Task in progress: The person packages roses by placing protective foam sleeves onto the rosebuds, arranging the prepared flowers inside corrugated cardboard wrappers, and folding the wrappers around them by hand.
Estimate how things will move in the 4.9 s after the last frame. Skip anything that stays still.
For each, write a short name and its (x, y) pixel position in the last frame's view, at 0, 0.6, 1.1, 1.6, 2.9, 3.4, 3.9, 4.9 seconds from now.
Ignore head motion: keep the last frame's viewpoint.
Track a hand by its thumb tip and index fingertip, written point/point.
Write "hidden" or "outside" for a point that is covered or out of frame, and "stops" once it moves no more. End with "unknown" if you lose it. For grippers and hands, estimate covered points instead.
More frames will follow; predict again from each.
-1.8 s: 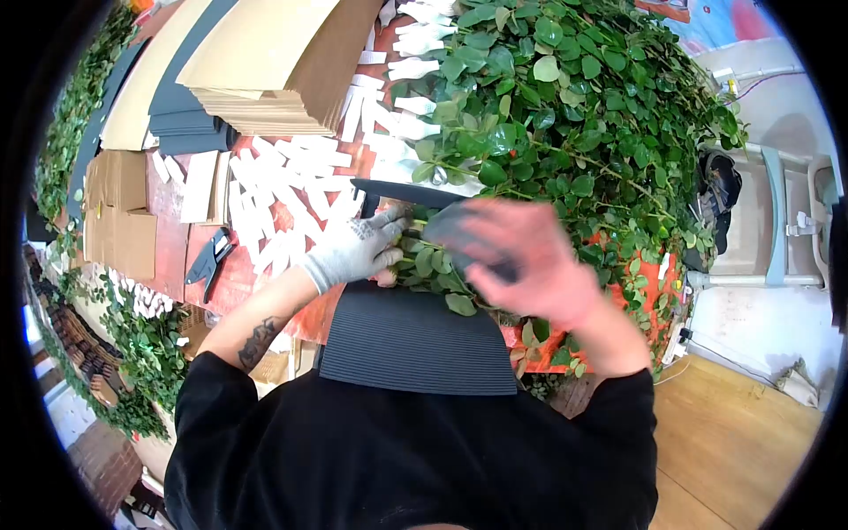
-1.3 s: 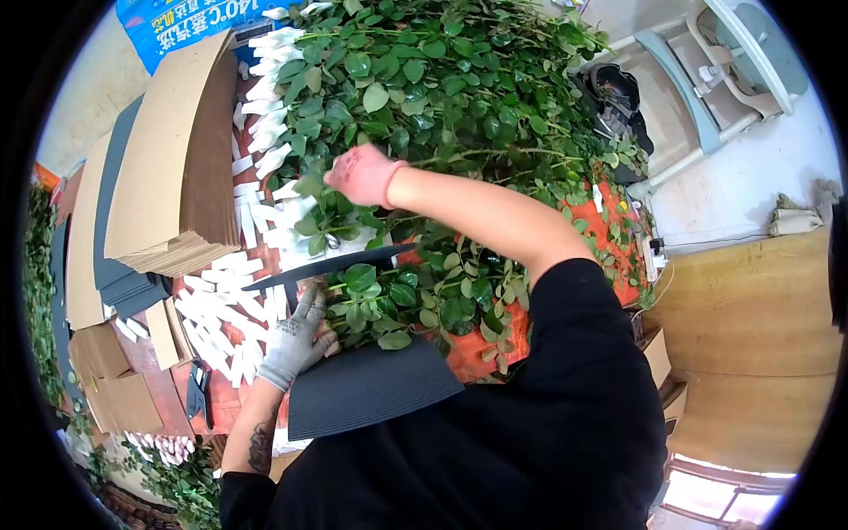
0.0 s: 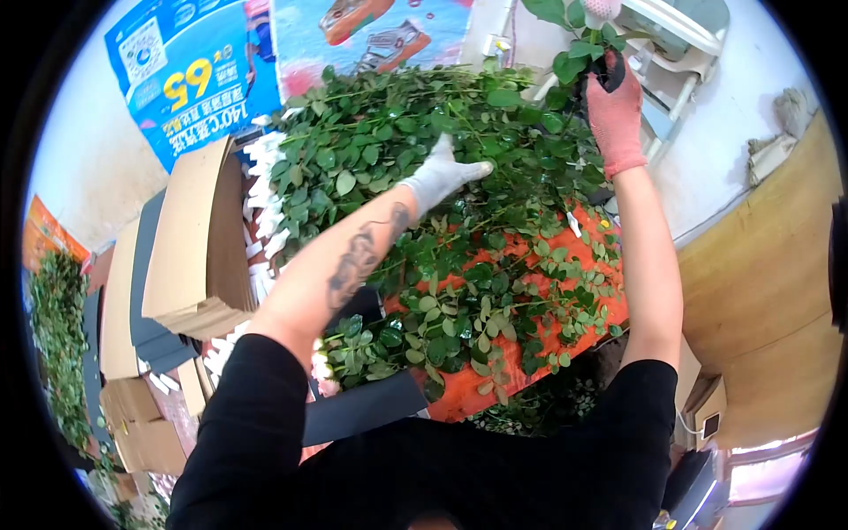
long-stemmed pink rose: (583, 64) (686, 166) (640, 177) (624, 155) (750, 262) (378, 323) (358, 328) (331, 333)
long-stemmed rose with white sleeve: hidden (477, 125) (363, 143) (291, 97) hidden hidden hidden hidden
white foam net sleeve: (600, 9) (787, 182) (747, 233) (745, 187) hidden (337, 346) (320, 340) (306, 342)
left hand: (488, 163)/(444, 133) (465, 100)/(465, 104) (309, 106)/(317, 101) (255, 69)/(265, 71) (446, 431)/(474, 392) (303, 380)/(305, 365) (332, 371)/(323, 355) (331, 387)/(323, 363)
right hand: (592, 68)/(598, 52) (728, 170)/(726, 160) (708, 197)/(708, 203) (705, 170)/(700, 163) (774, 208)/(784, 192) (398, 331)/(374, 314) (367, 323)/(359, 317) (345, 339)/(327, 332)

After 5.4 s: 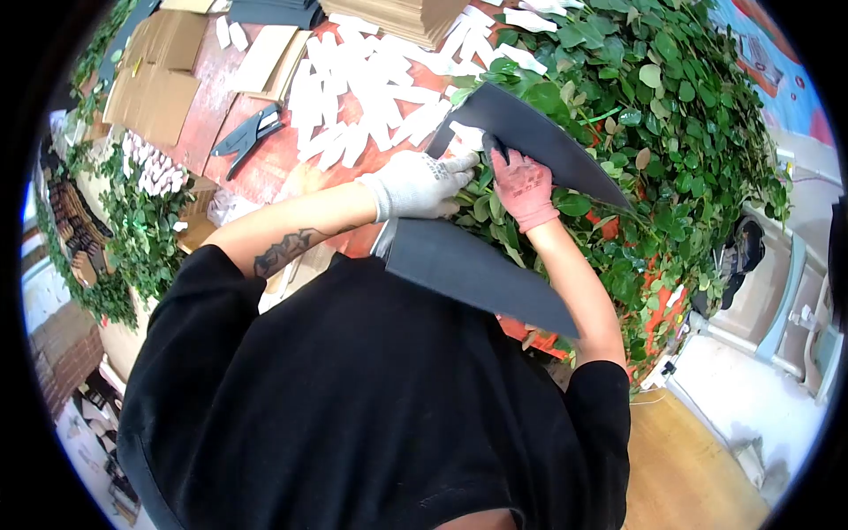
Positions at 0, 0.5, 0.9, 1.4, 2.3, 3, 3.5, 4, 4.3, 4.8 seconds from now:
white foam net sleeve: (466, 136) (475, 137) (465, 131) (432, 97) hidden hidden hidden hidden hidden hidden
black corrugated sheet: outside outside outside outside outside outside outside outside (623, 171) (536, 158)
left hand: (453, 204)/(467, 172) (460, 133)/(462, 126) (440, 122)/(441, 117) (403, 135)/(420, 114) (455, 156)/(475, 144) (346, 42)/(365, 34) outside unknown
right hand: (501, 163)/(494, 149) (502, 161)/(498, 141) (499, 165)/(486, 142) (501, 162)/(488, 137) (494, 200)/(499, 183) (459, 221)/(465, 198) (499, 219)/(495, 198) (687, 178)/(593, 133) (646, 239)/(643, 212) (552, 231)/(563, 213)

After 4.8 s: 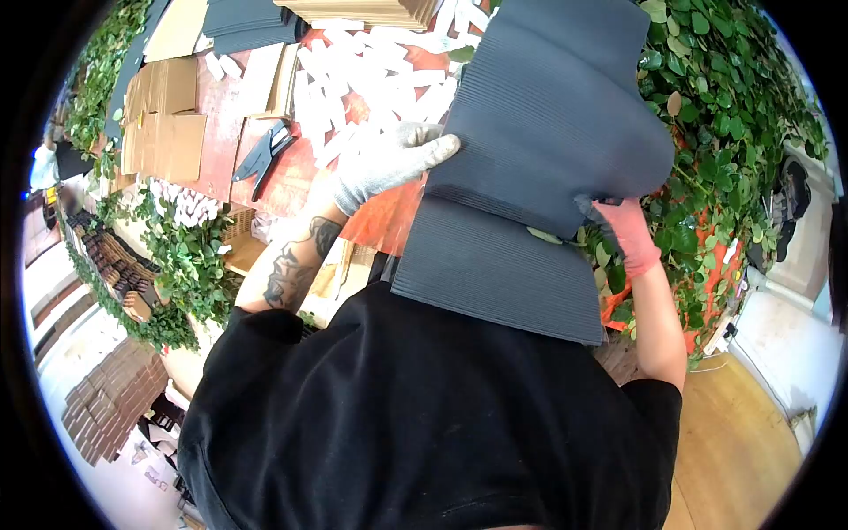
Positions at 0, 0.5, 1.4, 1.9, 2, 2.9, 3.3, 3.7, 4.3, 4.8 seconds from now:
black corrugated sheet: (556, 119) (531, 77) (538, 74) (555, 77) (564, 73) (558, 92) (544, 95) (587, 85) (564, 88) (557, 96)
small brown cardboard piece: (260, 79) (260, 79) (242, 85) (425, 147) (429, 147) (430, 161) (432, 174) (446, 195) (469, 147) (497, 147)
small brown cardboard piece: hidden hidden (278, 95) (424, 189) (422, 192) (389, 172) (200, 67) (208, 76) stops
left hand: (460, 145)/(457, 145) (431, 158)/(437, 151) (236, 110)/(207, 92) (392, 192)/(386, 124) (399, 192)/(388, 124) (374, 207)/(386, 168) (329, 63)/(323, 20) (509, 43)/outside (440, 174)/(446, 154) (443, 169)/(424, 158)
right hand: (591, 196)/(600, 175) (497, 203)/(477, 170) (496, 207)/(483, 166) (456, 187)/(455, 117) (450, 168)/(446, 119) (473, 172)/(467, 142) (479, 185)/(471, 159) (485, 200)/(473, 175) (493, 189)/(490, 147) (510, 162)/(504, 144)

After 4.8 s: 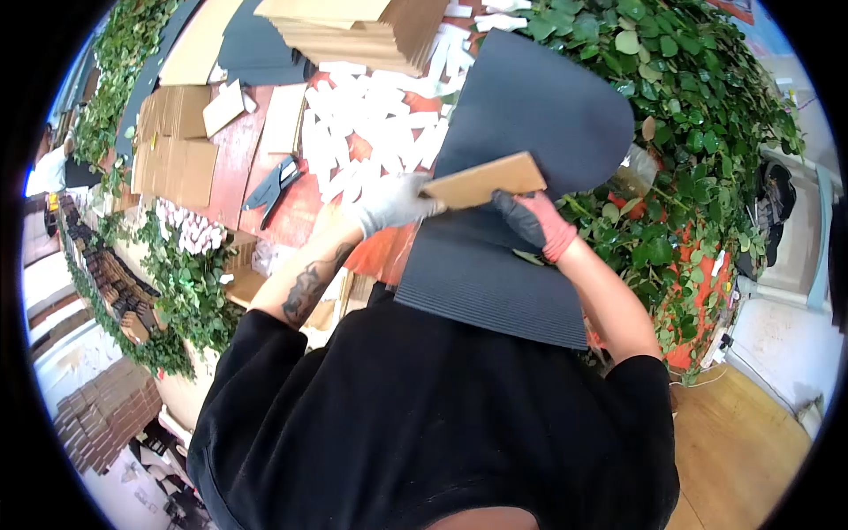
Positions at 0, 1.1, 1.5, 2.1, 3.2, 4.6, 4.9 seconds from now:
left hand: (437, 202)/(420, 193) (434, 195)/(419, 186) (452, 211)/(464, 170) (447, 183)/(425, 186) (458, 214)/(480, 197) (537, 175)/(560, 153) (708, 16)/outside
right hand: (496, 194)/(491, 178) (496, 183)/(510, 184) (498, 185)/(509, 187) (505, 183)/(509, 191) (482, 142)/(482, 113) unknown

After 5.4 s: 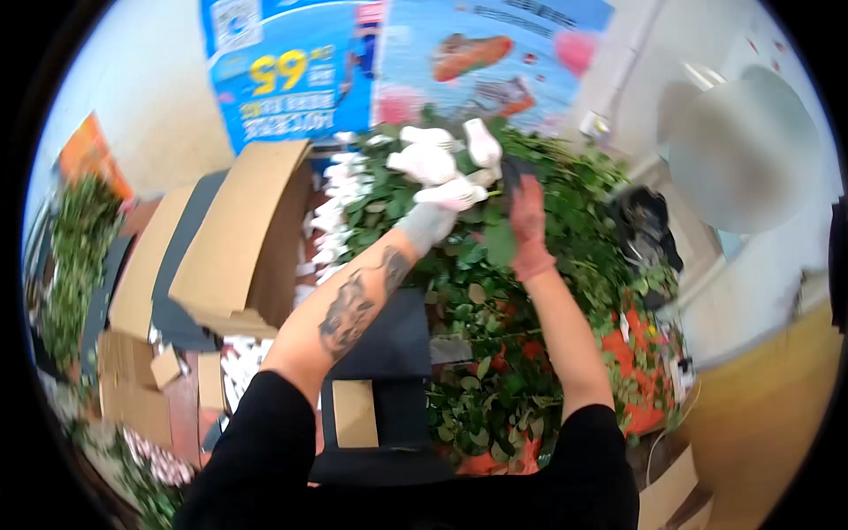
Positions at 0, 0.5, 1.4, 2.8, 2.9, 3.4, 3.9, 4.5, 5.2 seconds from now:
bunch of roses with white sleeves: (470, 185) (659, 242) (481, 388) (363, 406) (365, 405) (364, 411) (358, 424) (362, 422) (343, 419)
left hand: (466, 183)/(472, 172) (571, 278)/(614, 205) (285, 412)/(295, 398) (336, 432)/(334, 405) (343, 433)/(340, 403) (346, 431)/(351, 407) (325, 400)/(333, 384) (332, 408)/(337, 397) (323, 435)/(323, 421)
right hand: (499, 203)/(508, 179) (685, 240)/(671, 213) (511, 408)/(511, 372) (399, 406)/(393, 380) (403, 401)/(398, 377) (419, 394)/(421, 360) (390, 405)/(384, 390) (398, 400)/(391, 380) (382, 447)/(369, 421)

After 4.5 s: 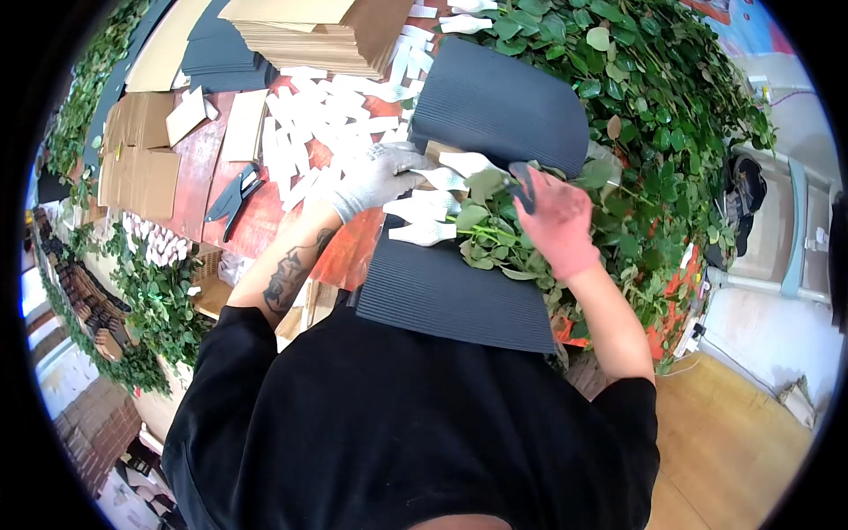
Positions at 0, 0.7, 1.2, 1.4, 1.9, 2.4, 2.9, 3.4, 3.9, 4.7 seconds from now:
bunch of roses with white sleeves: (480, 209) (457, 197) (462, 197) (481, 207) (522, 228) (508, 235) (527, 235) (516, 219) (478, 208) (477, 199)
single rose with white sleeve: hidden hidden hidden hidden hidden (498, 218) (646, 199) (805, 315) (518, 160) (492, 193)
left hand: (420, 177)/(431, 165) (398, 212)/(402, 192) (418, 209)/(432, 187) (437, 221)/(453, 215) (450, 226)/(466, 216) (474, 208)/(470, 204) (448, 236)/(486, 193) (449, 238)/(478, 193) (402, 213)/(402, 197) (399, 190)/(396, 185)
right hand: (519, 198)/(523, 169) (473, 250)/(468, 209) (473, 242)/(471, 208) (469, 251)/(463, 212) (502, 264)/(497, 242) (532, 244)/(534, 205) (648, 259)/(656, 227) unknown

